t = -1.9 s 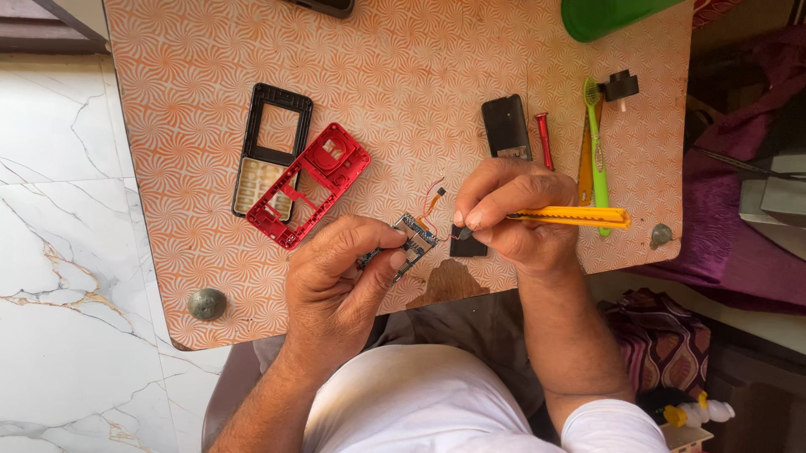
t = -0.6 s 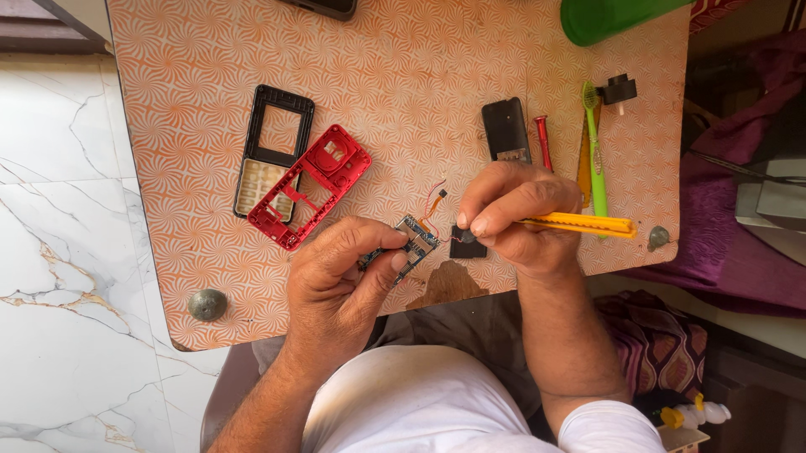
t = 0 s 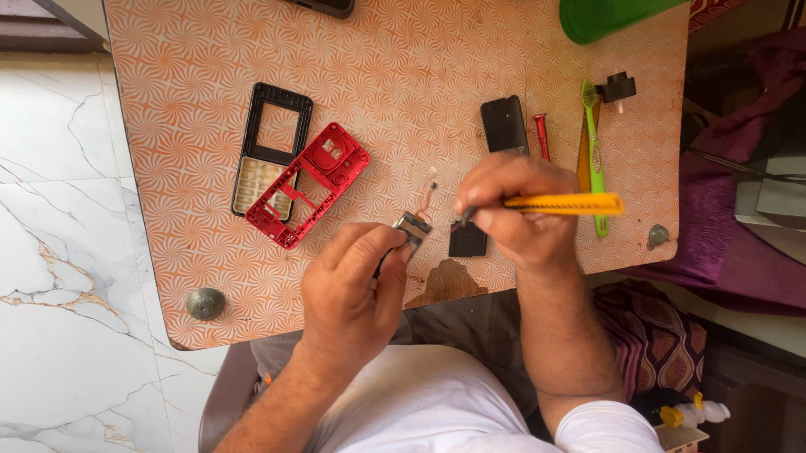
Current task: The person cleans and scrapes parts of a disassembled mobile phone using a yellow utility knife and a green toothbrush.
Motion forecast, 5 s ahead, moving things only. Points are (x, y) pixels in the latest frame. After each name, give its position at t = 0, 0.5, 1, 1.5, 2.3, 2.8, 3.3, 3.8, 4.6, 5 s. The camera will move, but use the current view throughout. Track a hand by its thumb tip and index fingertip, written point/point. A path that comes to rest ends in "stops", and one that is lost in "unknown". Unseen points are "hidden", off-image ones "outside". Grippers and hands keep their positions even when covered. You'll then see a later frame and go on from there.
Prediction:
yellow utility knife: (558, 204) (545, 196) (518, 205) (495, 233) (473, 233) stops
phone circuit board: (403, 240) (387, 232) (383, 228) (387, 228) (386, 223) (386, 225) (387, 226) (387, 227) (385, 236) (379, 238)
small black oval speaker: (467, 215) (454, 206) (433, 225) (435, 239) hidden hidden hidden hidden hidden hidden
left hand: (402, 249)/(399, 236) (390, 240)/(374, 214) (418, 247)/(405, 229) (410, 253)/(409, 240) (396, 244)/(402, 230) (398, 245)/(406, 225) (400, 249)/(409, 222) (399, 253)/(412, 216) (385, 249)/(368, 224) (386, 284)/(381, 262)
right hand: (479, 211)/(480, 199) (463, 215)/(473, 197) (447, 225)/(453, 206) (426, 258)/(423, 231) (435, 217)/(426, 203) (433, 220)/(427, 205) (428, 219)/(421, 204) stops

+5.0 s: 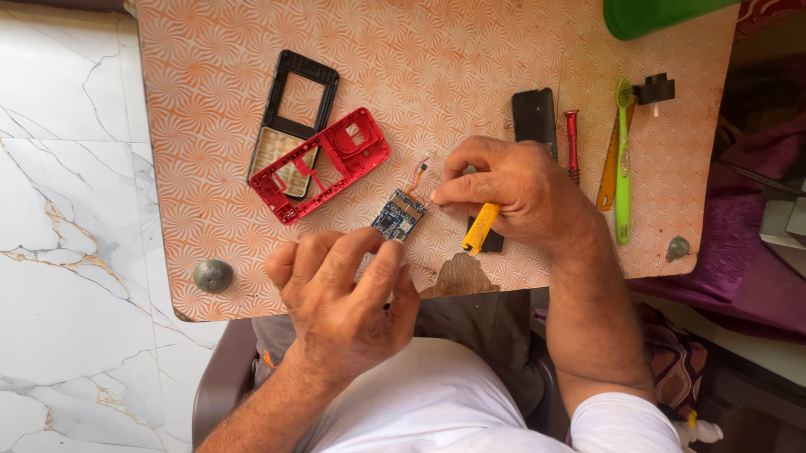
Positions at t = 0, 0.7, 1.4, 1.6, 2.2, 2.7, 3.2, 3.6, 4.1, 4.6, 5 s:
yellow utility knife: (484, 223) (478, 219) (479, 203) (480, 201) (486, 213) (477, 212) (490, 174) (539, 162) (614, 146) (595, 158) (587, 161)
red phone housing frame: (320, 166) (320, 166) (320, 166) (320, 166) (320, 166) (320, 166) (320, 166) (320, 166) (320, 166) (328, 159) (372, 198)
small black oval speaker: hidden hidden (445, 188) (440, 186) (442, 189) (439, 187) (464, 144) (479, 145) stops
left hand: (398, 268)/(396, 243) (439, 267)/(421, 212) (437, 271)/(421, 213) (437, 271)/(421, 212) (399, 274)/(366, 227) (373, 274)/(320, 242) (348, 279)/(290, 283) (381, 269)/(348, 239) (399, 242)/(370, 196) (331, 206)/(296, 150) (380, 232)/(321, 221)
right hand: (445, 210)/(436, 194) (443, 203)/(434, 189) (447, 192)/(446, 168) (452, 187)/(448, 166) (453, 210)/(443, 177) (445, 198)/(435, 168) (460, 159)/(464, 133) (486, 138)/(500, 119) (588, 120)/(573, 99) (547, 128)/(575, 121) (534, 136)/(565, 129)

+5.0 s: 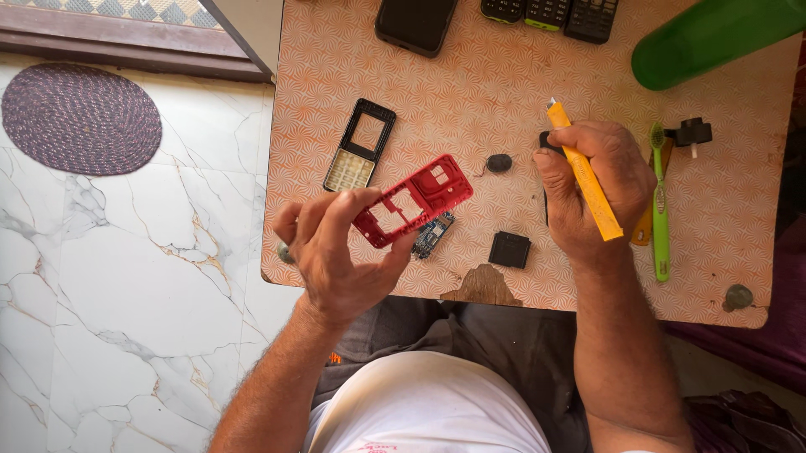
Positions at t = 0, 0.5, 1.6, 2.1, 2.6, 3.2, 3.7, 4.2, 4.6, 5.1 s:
yellow utility knife: (583, 170) (584, 167) (560, 187) (602, 287) (592, 314) (594, 336) (558, 324) stops
red phone housing frame: (411, 201) (409, 210) (426, 226) (489, 304) (487, 319) (485, 295) (493, 301) stops
left hand: (410, 223)/(358, 192) (412, 237)/(347, 209) (424, 246)/(371, 225) (476, 328)/(485, 283) (500, 349)/(509, 308) (478, 293)/(500, 288) (492, 302)/(508, 298) (492, 300)/(511, 293) (493, 301)/(511, 296) (491, 301)/(506, 303)
right hand: (534, 149)/(562, 144) (536, 143)/(562, 141) (528, 195)/(523, 158) (544, 279)/(567, 262) (533, 308)/(557, 290) (561, 307)/(572, 297) (537, 301)/(547, 293) (535, 296)/(548, 289) stops

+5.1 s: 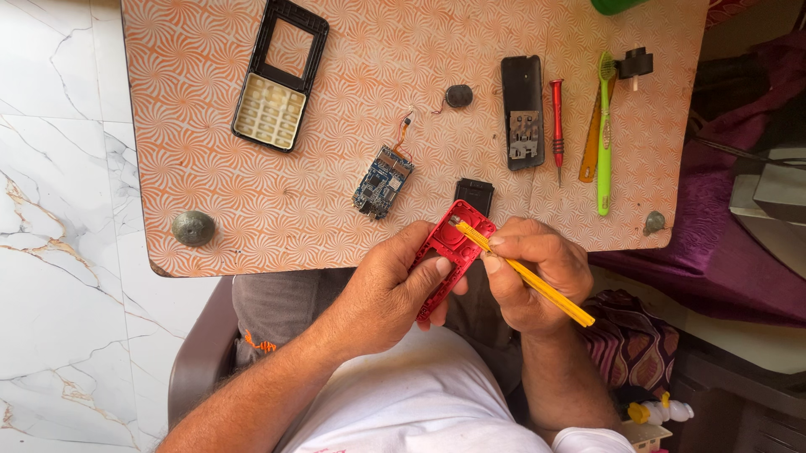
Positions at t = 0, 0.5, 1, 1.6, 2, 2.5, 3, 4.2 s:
yellow utility knife: (523, 272) (531, 271) (528, 269) (538, 268) (528, 269) (530, 266) (564, 265) (523, 315)
left hand: (446, 260)/(459, 258) (446, 262)/(458, 259) (446, 261)/(460, 258) (449, 263)/(463, 260) (447, 262)/(458, 260) (446, 262)/(454, 263) (450, 265)/(457, 266) (455, 275)/(460, 266)
right hand: (493, 248)/(504, 242) (502, 250)/(513, 244) (498, 245)/(510, 242) (507, 253)/(519, 245) (501, 246)/(510, 242) (499, 248)/(512, 243) (541, 259)/(546, 238) (501, 291)/(499, 281)

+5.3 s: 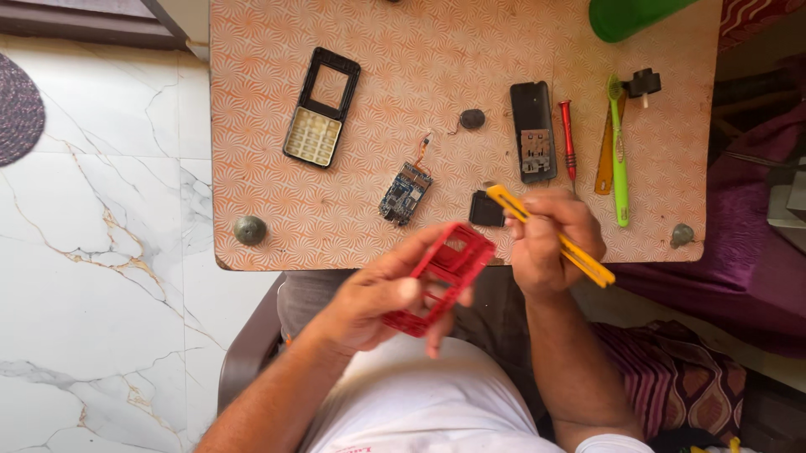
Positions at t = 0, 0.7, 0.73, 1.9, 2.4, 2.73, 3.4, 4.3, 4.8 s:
yellow utility knife: (549, 235) (569, 208) (568, 210) (558, 214) (554, 209) (549, 207) (463, 215) (461, 205) (460, 199)
red phone housing frame: (440, 279) (351, 191) (353, 192) (363, 214) (359, 192) (355, 178) (334, 164) (339, 171) (354, 177)
left hand: (405, 287)/(459, 227) (303, 189)/(358, 164) (304, 192)/(358, 166) (287, 192)/(381, 175) (309, 171)/(370, 171) (300, 155)/(371, 148) (280, 151)/(360, 143) (292, 156)/(366, 154) (308, 162)/(378, 154)
right hand: (542, 214)/(537, 205) (574, 207)/(559, 187) (574, 208)/(559, 187) (544, 202)/(541, 193) (530, 197)/(531, 177) (515, 188)/(520, 170) (454, 189)/(445, 160) (436, 164)/(449, 110) (577, 130)/(593, 96)

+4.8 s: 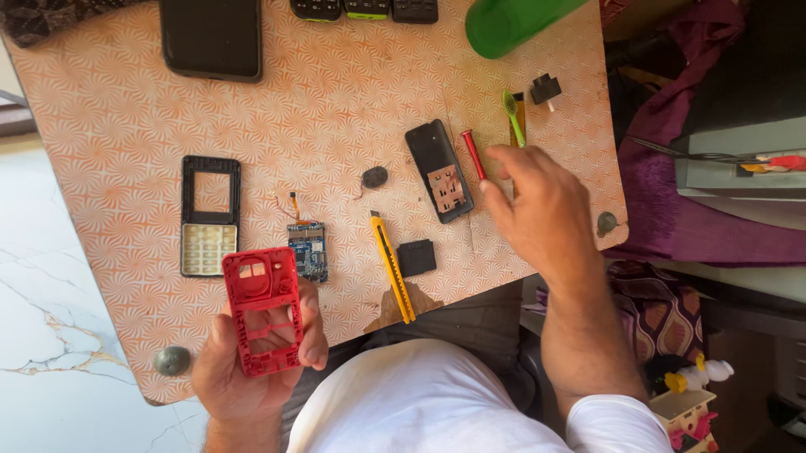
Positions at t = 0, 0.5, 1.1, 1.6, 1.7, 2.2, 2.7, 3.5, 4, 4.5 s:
red phone housing frame: (266, 311) (269, 326) (271, 331) (283, 333) (279, 331) (278, 330) (289, 330) (292, 316) (298, 319) (302, 323)
green toothbrush: (518, 133) (518, 133) (529, 166) (533, 163) (524, 166) (520, 165) (458, 197) (361, 298) (381, 285) (409, 295)
left hand: (208, 324)/(288, 269) (203, 347)/(290, 281) (206, 351)/(298, 282) (210, 353)/(308, 294) (211, 354)/(303, 293) (215, 347)/(298, 287) (225, 338)/(314, 281) (246, 320)/(300, 272) (247, 323)/(296, 277) (253, 328)/(309, 285)
right hand: (486, 184)/(494, 151) (477, 185)/(476, 143) (527, 173)/(540, 168) (531, 170)/(539, 167) (527, 170)/(535, 154) (517, 181)/(530, 168) (471, 232)/(477, 216) (388, 314)/(351, 311) (409, 306)/(381, 308) (448, 319)/(417, 306)

